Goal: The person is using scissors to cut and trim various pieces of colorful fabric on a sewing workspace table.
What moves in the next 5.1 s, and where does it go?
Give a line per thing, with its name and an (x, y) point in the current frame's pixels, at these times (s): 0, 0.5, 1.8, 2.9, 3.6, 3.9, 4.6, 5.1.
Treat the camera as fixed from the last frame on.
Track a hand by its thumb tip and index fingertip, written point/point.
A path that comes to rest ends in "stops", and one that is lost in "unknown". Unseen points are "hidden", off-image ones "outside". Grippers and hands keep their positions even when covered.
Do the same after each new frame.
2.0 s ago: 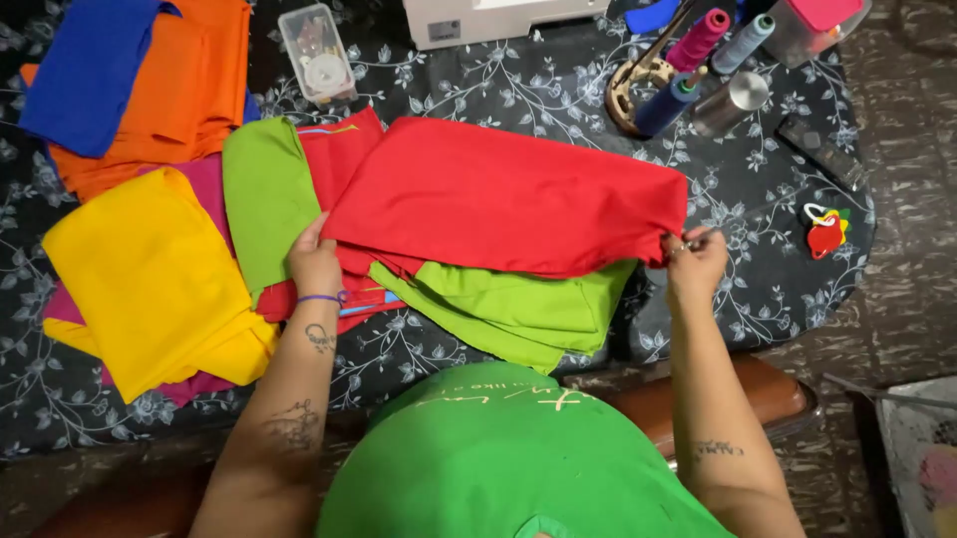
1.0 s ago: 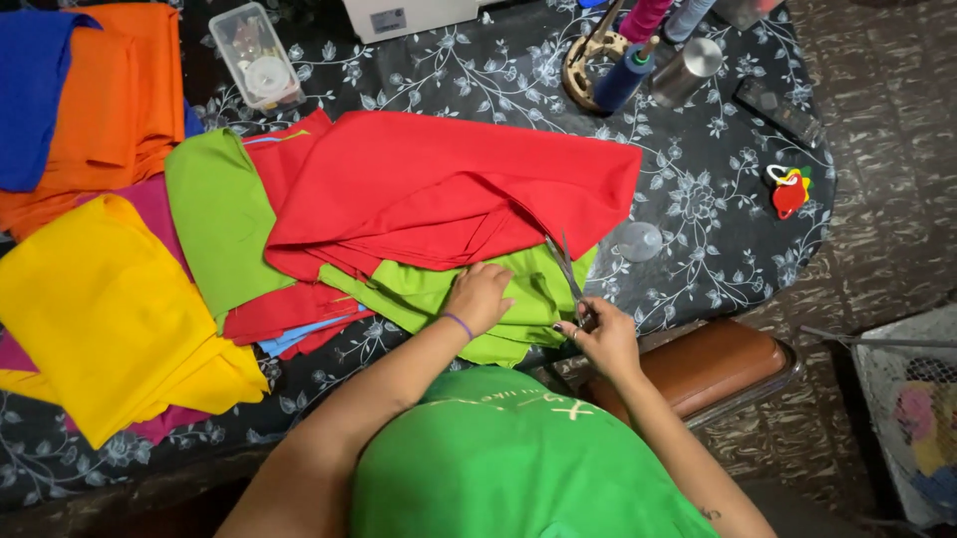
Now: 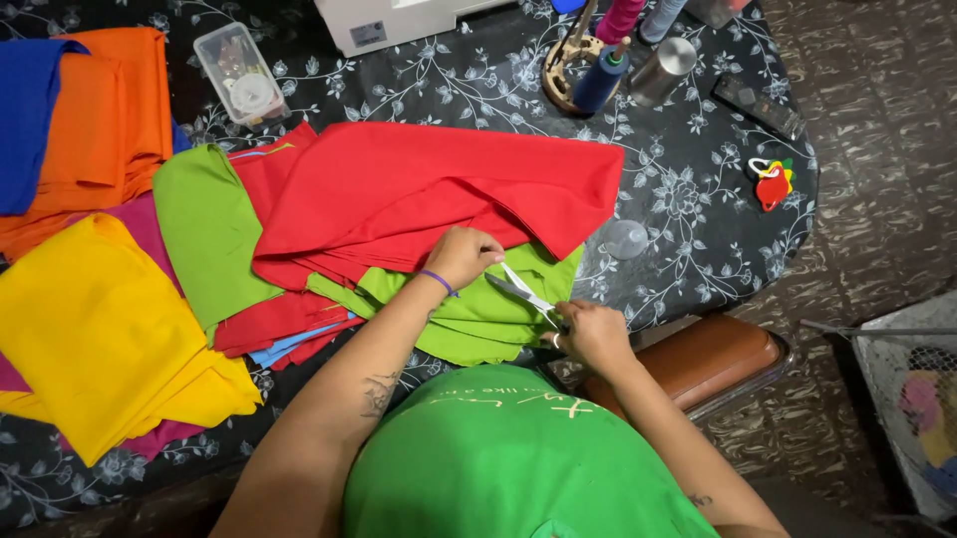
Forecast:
metal scissors: (535, 300) (526, 288) (538, 257) (466, 315) (509, 289) (575, 228) (575, 207) (568, 216)
lime green fabric piece: (476, 311) (476, 311) (476, 311) (467, 297) (467, 297) (472, 287) (488, 276) (484, 276)
left hand: (501, 257)/(503, 253) (509, 254)/(512, 250) (440, 329)/(433, 330) (433, 336)/(438, 333) (394, 295)/(400, 288) (397, 268)/(395, 267) (442, 278)/(439, 273) (421, 255)/(421, 251)
right hand: (549, 340)/(558, 311) (534, 319)/(543, 298) (532, 298)/(550, 285) (503, 334)/(495, 308) (542, 325)/(539, 310) (564, 274)/(570, 255) (576, 246)/(584, 231) (575, 255)/(585, 237)

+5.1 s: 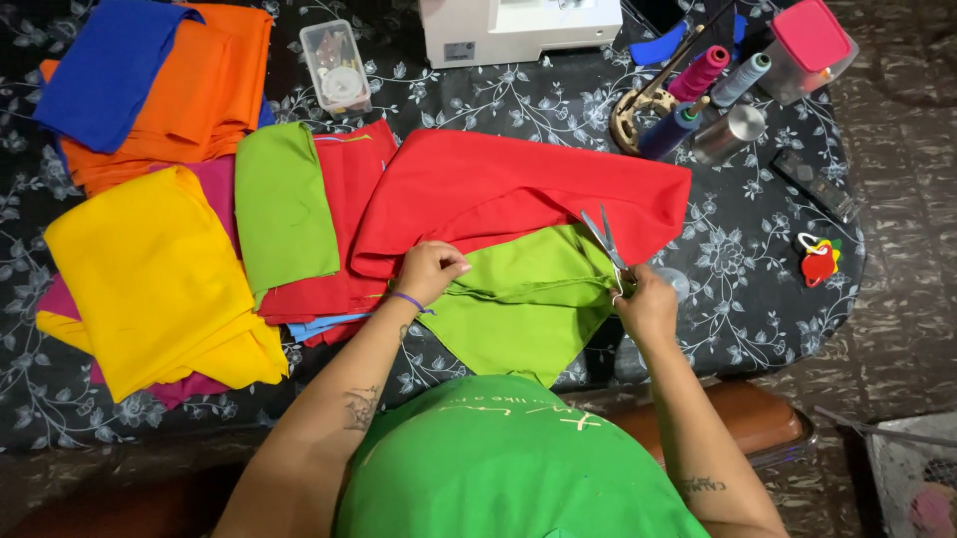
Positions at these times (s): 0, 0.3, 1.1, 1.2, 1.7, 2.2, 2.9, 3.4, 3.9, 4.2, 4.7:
metal scissors: (613, 257) (566, 270) (481, 283) (479, 282) (480, 281) (520, 286) (505, 301) (492, 308) (498, 306) (513, 263) (498, 244)
left hand: (466, 267)/(465, 263) (463, 250)/(461, 242) (470, 244)/(467, 236) (471, 243)/(468, 236) (468, 236)/(466, 230) (396, 366)/(396, 356) (434, 283)/(436, 276) (451, 293)/(458, 278) (454, 296)/(455, 278) (463, 295)/(458, 281) (462, 298)/(458, 284)
right hand: (613, 296)/(626, 281) (575, 310)/(587, 283) (482, 325)/(492, 299) (477, 323)/(489, 298) (474, 317)/(485, 296) (510, 324)/(527, 315) (507, 355)/(522, 338) (502, 361)/(511, 334) (512, 353)/(519, 325) (491, 307)/(510, 293) (469, 282)/(489, 271)

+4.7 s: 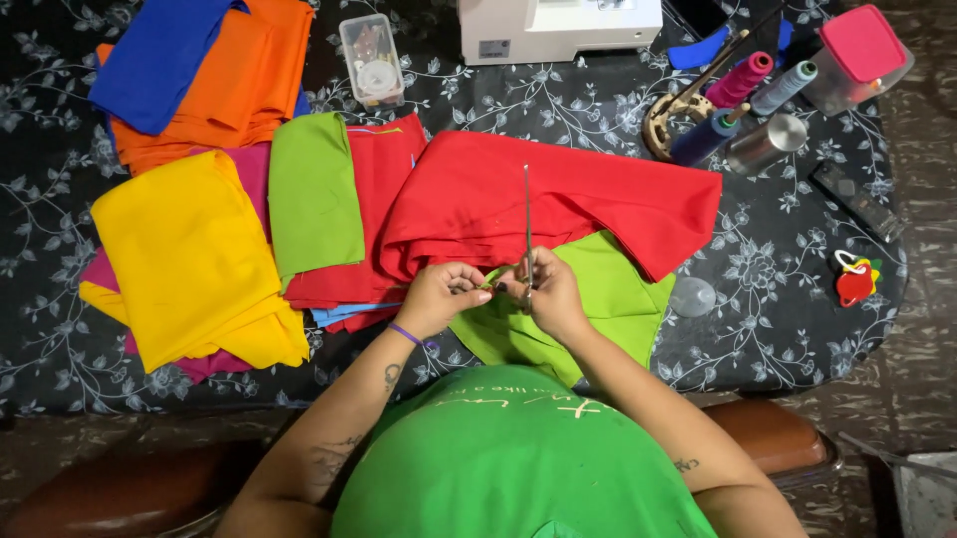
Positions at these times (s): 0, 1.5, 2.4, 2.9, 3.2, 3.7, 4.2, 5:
metal scissors: (528, 247) (529, 292) (564, 268) (541, 275) (567, 281) (590, 295) (572, 288) (518, 278)
left hand: (489, 299)/(485, 284) (482, 271)/(491, 241) (479, 283)/(487, 240) (420, 343)/(419, 333) (469, 276)/(473, 266) (487, 243)/(481, 247) (373, 357)/(368, 358) (447, 238)/(441, 243)
right hand: (497, 283)/(517, 273) (537, 337)/(553, 319) (547, 311)/(569, 287) (542, 321)/(556, 306) (559, 326)/(575, 317) (579, 338)/(596, 330) (564, 328)/(580, 321) (530, 315)/(544, 299)

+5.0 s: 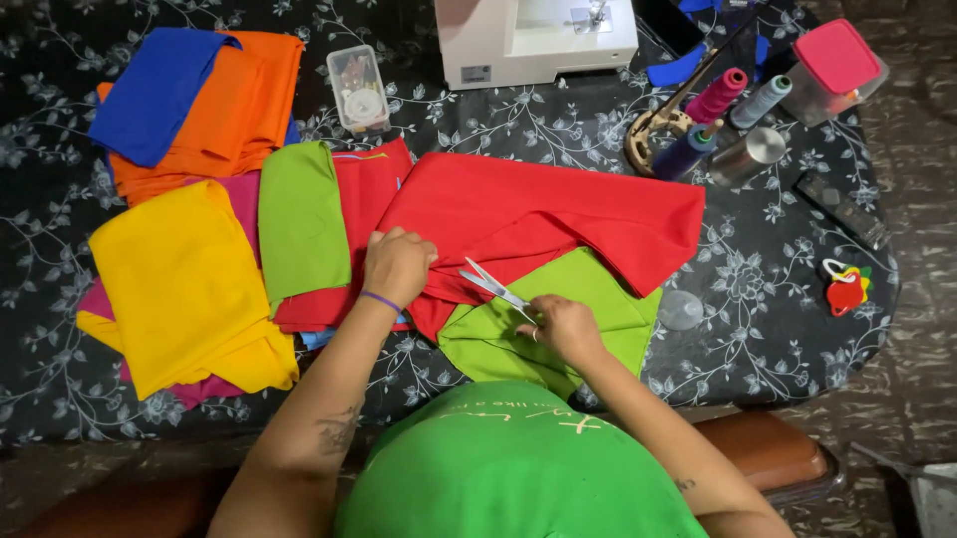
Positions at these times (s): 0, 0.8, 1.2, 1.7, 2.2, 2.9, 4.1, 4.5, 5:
metal scissors: (505, 294) (477, 278) (507, 243) (496, 235) (602, 233) (607, 252) (591, 264) (595, 267) (571, 304)
large red fabric piece: (535, 221) (532, 220) (537, 221) (555, 225) (545, 230) (537, 241) (523, 243) (526, 238) (529, 231)
left hand: (433, 257)/(428, 262) (440, 272)/(438, 272) (435, 279)/(434, 262) (465, 273)/(475, 281) (411, 261)/(430, 273) (431, 282)/(436, 268) (525, 304)/(529, 302) (528, 284)/(538, 292) (535, 290)/(551, 292)
right hand: (518, 331)/(532, 315) (499, 306)/(508, 291) (510, 282)/(532, 264) (484, 285)/(496, 260) (578, 296)/(595, 279) (576, 319)/(595, 301) (571, 322)/(584, 303) (567, 317)/(583, 294) (582, 315)/(608, 288)

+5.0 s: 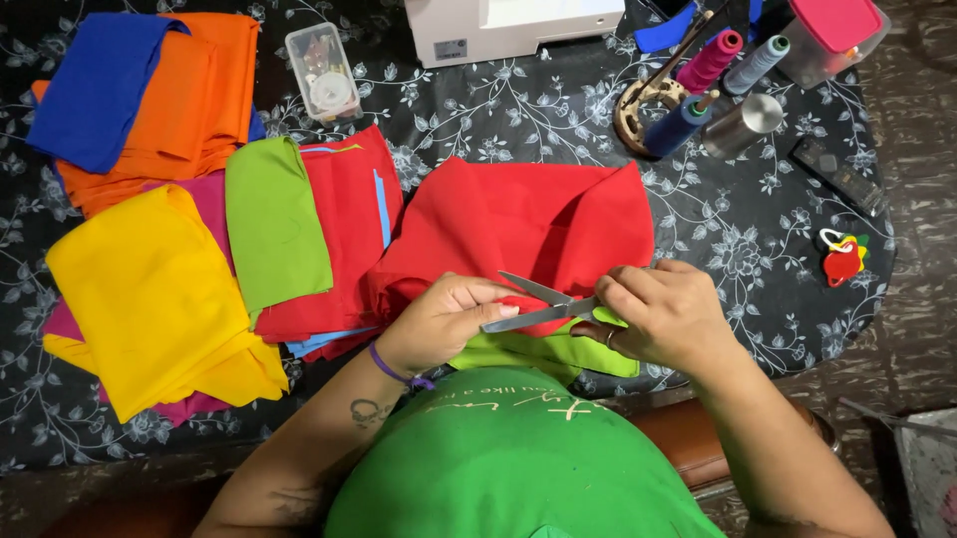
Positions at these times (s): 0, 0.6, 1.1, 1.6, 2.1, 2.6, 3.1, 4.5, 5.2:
metal scissors: (565, 309) (563, 313) (564, 310) (563, 307) (560, 305) (561, 306) (565, 308) (560, 307) (544, 320)
left hand: (526, 304)/(544, 305) (506, 313)/(522, 323) (519, 311)/(538, 321) (523, 307)/(546, 304) (516, 308)/(539, 305) (518, 338)/(555, 303) (512, 338)/(549, 307) (511, 332)/(547, 299) (503, 326)/(523, 258)
right hand: (577, 319)/(604, 291) (604, 311)/(602, 288) (615, 300)/(612, 285) (618, 297)/(611, 281) (617, 296)/(612, 280) (616, 296)/(613, 283) (618, 295)/(615, 285) (602, 310)/(598, 293) (575, 331)/(591, 318)

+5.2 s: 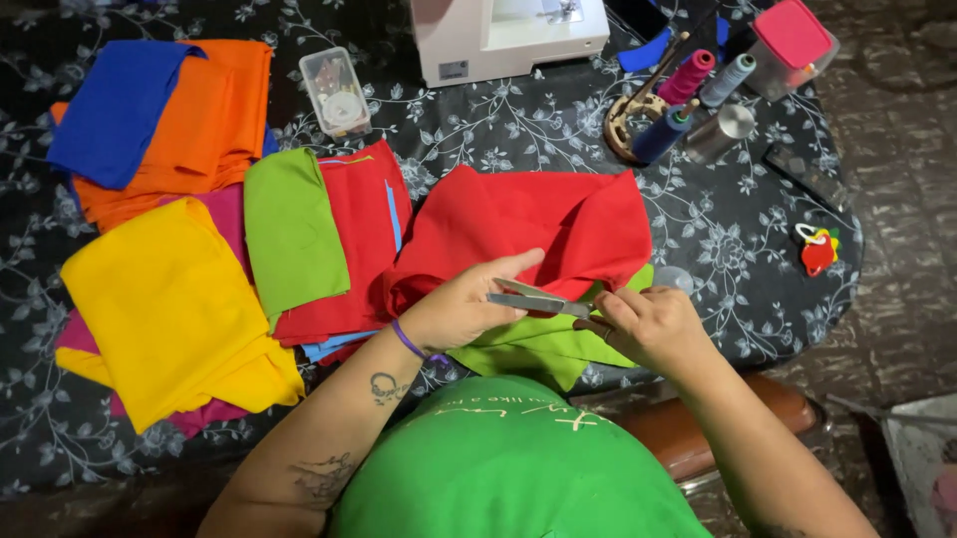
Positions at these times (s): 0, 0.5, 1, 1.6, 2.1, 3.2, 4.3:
metal scissors: (559, 306) (568, 262) (641, 268) (625, 229) (614, 222) (577, 260) (660, 256)
large red fabric piece: (523, 239) (499, 236) (501, 236) (476, 243) (496, 218) (494, 214) (498, 256)
left hand: (522, 313)/(538, 249) (486, 312)/(516, 263) (426, 259)/(440, 229) (504, 288)/(506, 257) (536, 248)/(548, 247) (541, 247)/(557, 248) (398, 260)/(364, 228)
right hand: (588, 316)/(603, 301) (554, 299)/(577, 274) (632, 288)/(646, 261) (601, 268)/(606, 250) (607, 263)/(624, 232) (605, 261)/(609, 247) (640, 280)/(659, 279)

